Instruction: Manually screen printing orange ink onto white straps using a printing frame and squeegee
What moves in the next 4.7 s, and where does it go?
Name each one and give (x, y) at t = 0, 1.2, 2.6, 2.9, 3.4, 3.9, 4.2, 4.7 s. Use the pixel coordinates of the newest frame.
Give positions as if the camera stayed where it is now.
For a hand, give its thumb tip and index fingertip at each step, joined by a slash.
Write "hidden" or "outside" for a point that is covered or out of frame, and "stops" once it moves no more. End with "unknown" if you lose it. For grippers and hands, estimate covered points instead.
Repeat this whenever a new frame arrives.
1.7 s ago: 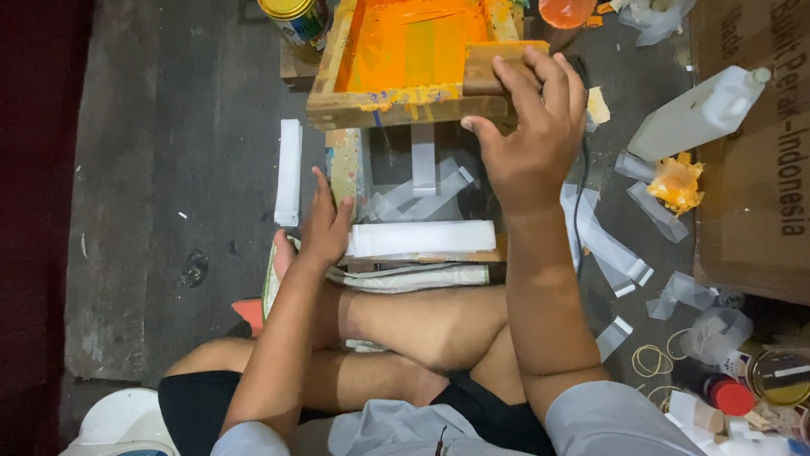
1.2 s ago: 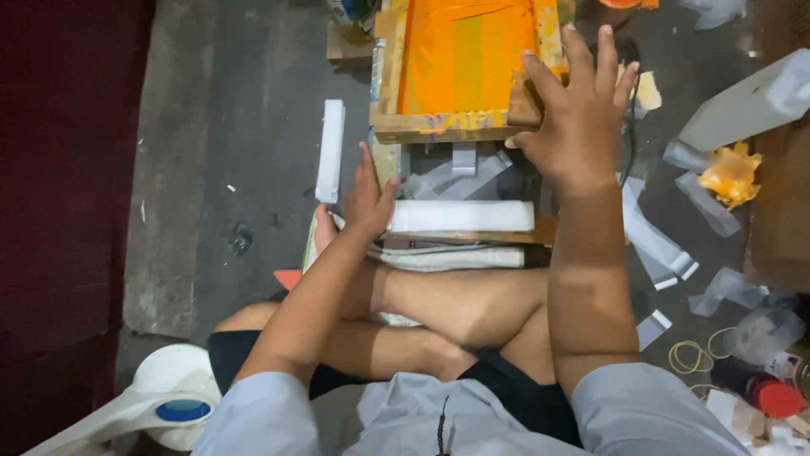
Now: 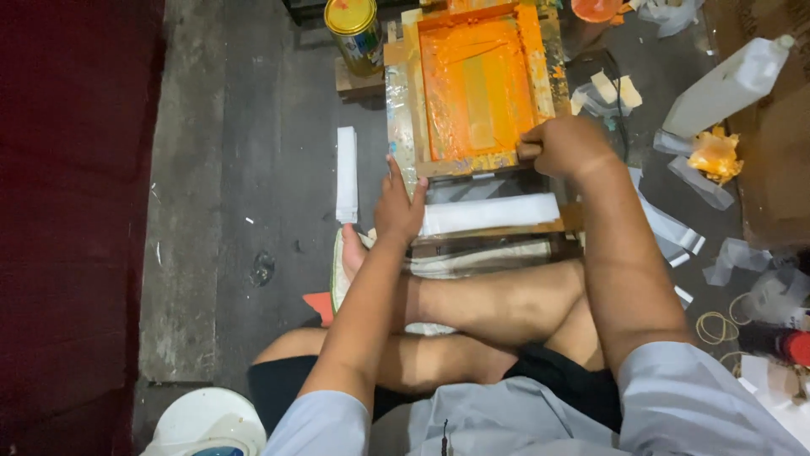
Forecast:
wooden squeegee: (547, 144) (492, 144) (486, 145) (474, 100) (484, 92) (490, 148) (483, 108) (479, 87)
right hand: (549, 161)/(529, 144) (489, 162)/(480, 150) (493, 152)/(487, 157) (481, 103)/(456, 99) (479, 106)/(458, 71) (481, 160)/(482, 156) (474, 111)/(470, 107) (476, 99)/(459, 72)

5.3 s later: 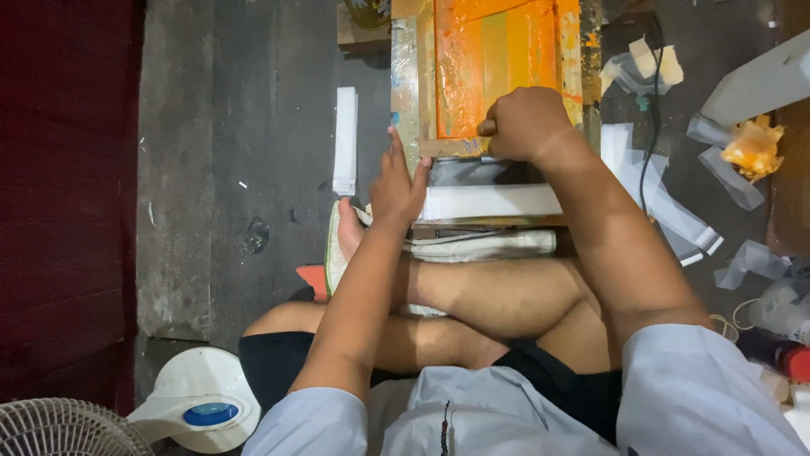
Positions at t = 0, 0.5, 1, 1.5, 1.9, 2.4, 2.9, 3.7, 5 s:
wooden squeegee: (513, 127) (499, 33) (506, 120) (504, 55) (500, 42) (555, 139) (575, 122) (578, 128) (611, 90)
right hand: (502, 142)/(500, 134) (484, 47)/(485, 36) (487, 136)/(496, 124) (485, 77)/(484, 61) (481, 78)/(481, 45) (539, 143)/(516, 108) (547, 141)/(534, 106) (539, 160)/(536, 96) (547, 123)/(569, 65)

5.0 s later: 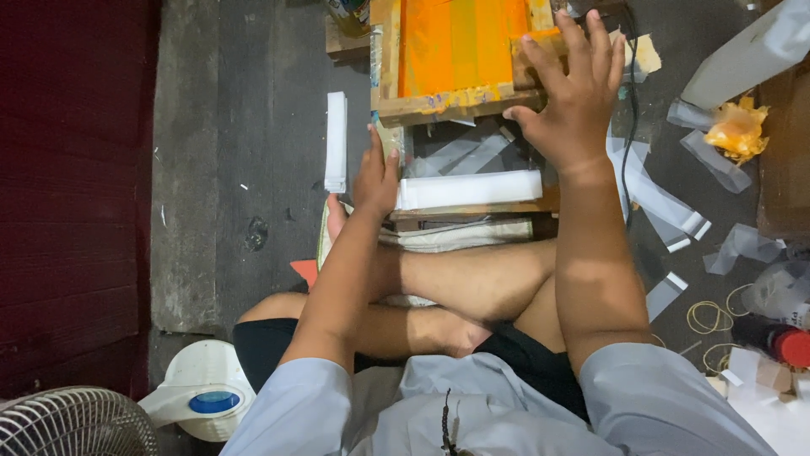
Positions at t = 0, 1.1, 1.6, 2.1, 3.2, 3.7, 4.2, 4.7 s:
wooden screen printing frame with orange ink: (462, 44) (476, 21) (482, 17) (476, 32) (475, 47) stops
wooden squeegee: (547, 57) (562, 21) (561, 28) (554, 62) (558, 93) stops
translucent white strap: (463, 122) (491, 103) (498, 120) (528, 171) (473, 174) (437, 238) (540, 186) (458, 164)
left hand: (393, 153)/(368, 128) (473, 145)/(477, 120) (469, 159)/(468, 157) (428, 212)/(436, 193) (369, 173)/(361, 157) (381, 171)/(373, 159) (410, 177)/(398, 166) (356, 171)/(342, 161)
right hand: (511, 104)/(520, 45) (518, 73)/(555, 19) (518, 82)/(556, 22) (516, 109)/(529, 50) (451, 184)/(417, 120) (432, 234)/(408, 123) (436, 161)/(450, 185) (457, 135)/(471, 166)

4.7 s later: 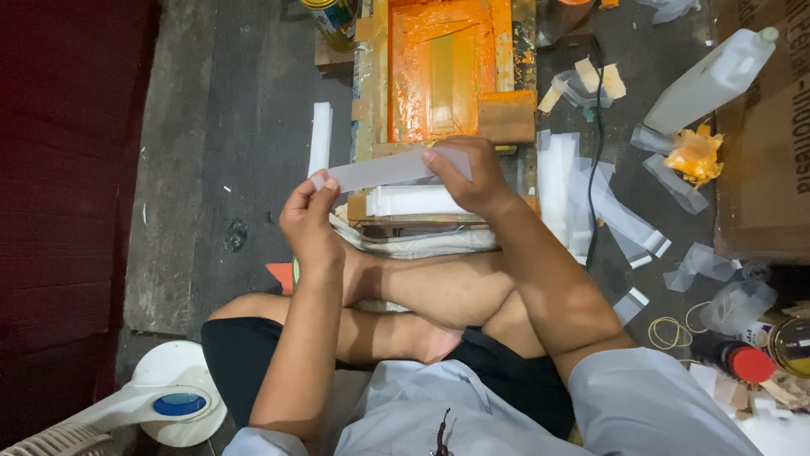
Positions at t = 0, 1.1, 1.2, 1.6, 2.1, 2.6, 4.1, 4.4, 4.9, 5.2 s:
translucent white strap: (390, 168) (374, 168) (371, 169) (389, 153) (400, 146) (405, 148) (405, 149) (404, 147) (413, 146) (431, 151)
left hand: (332, 183)/(320, 173) (433, 144)/(416, 109) (439, 143)/(433, 111) (391, 140)/(399, 115) (352, 162)/(362, 153) (346, 167)/(347, 173) (341, 181)/(325, 174) (340, 178)/(316, 157) (343, 181)/(336, 166) (363, 180)/(352, 170)
right hand: (425, 151)/(440, 181) (446, 137)/(437, 129) (447, 140)/(440, 130) (463, 125)/(456, 119) (472, 119)/(466, 114) (472, 118)/(470, 113) (468, 133)/(470, 115) (470, 134)/(474, 92) (474, 146)/(457, 92) (424, 186)/(403, 127)

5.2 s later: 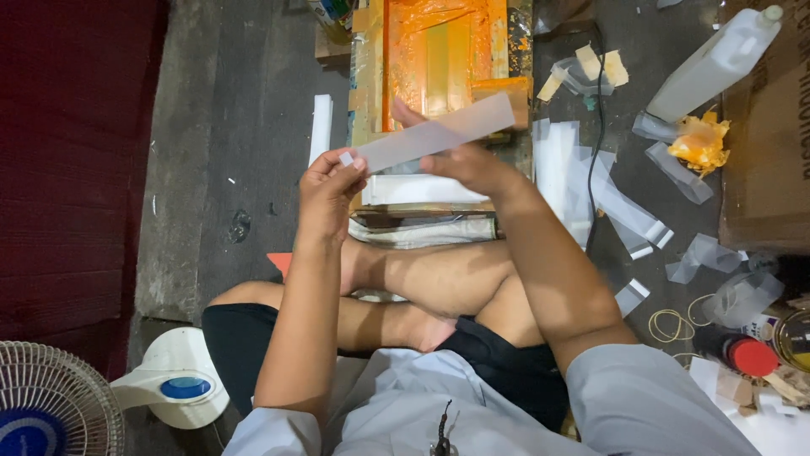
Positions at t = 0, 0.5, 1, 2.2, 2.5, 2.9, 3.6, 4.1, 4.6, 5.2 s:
translucent white strap: (430, 134) (438, 149) (416, 148) (367, 139) (367, 146) (351, 152) (383, 146) (355, 158) (344, 175) (312, 134)
left hand: (362, 163)/(353, 153) (392, 174)/(381, 161) (354, 173)/(343, 164) (311, 168)/(304, 159) (310, 166)/(305, 156) (339, 164)/(335, 123) (387, 146)/(391, 129) (312, 170)/(326, 149) (284, 200)/(288, 199) (292, 176)/(289, 164)
right hand: (418, 164)/(400, 107) (399, 160)/(371, 130) (417, 142)/(391, 111) (434, 128)/(429, 118) (435, 127)/(432, 121) (425, 136)/(425, 127) (432, 140)/(430, 130) (427, 143)/(427, 132) (404, 157)/(405, 146) (334, 99)/(331, 96)

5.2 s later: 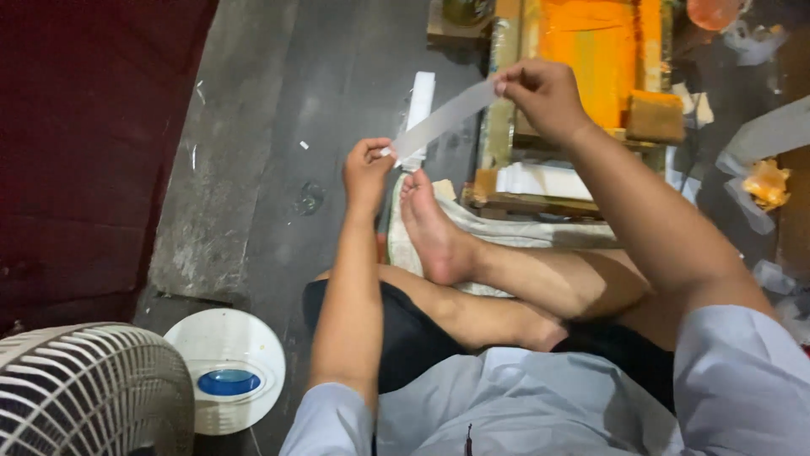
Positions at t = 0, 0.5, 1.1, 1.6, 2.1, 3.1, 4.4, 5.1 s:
translucent white strap: (443, 119) (428, 85) (421, 96) (425, 101) (421, 105) (419, 105) hidden hidden
left hand: (391, 159)/(388, 144) (412, 147)/(411, 138) (430, 145)/(419, 134) (439, 142)/(435, 134) (445, 143)/(441, 140) (444, 135)/(428, 145) (439, 138)/(425, 119) (520, 215)/(508, 168)
right hand: (501, 88)/(497, 85) (450, 43)/(439, 33) (440, 57)/(430, 49) (433, 77)/(437, 60) (420, 90)/(430, 60) (418, 96)/(421, 61) (414, 72)/(409, 37) (583, 158)/(597, 112)

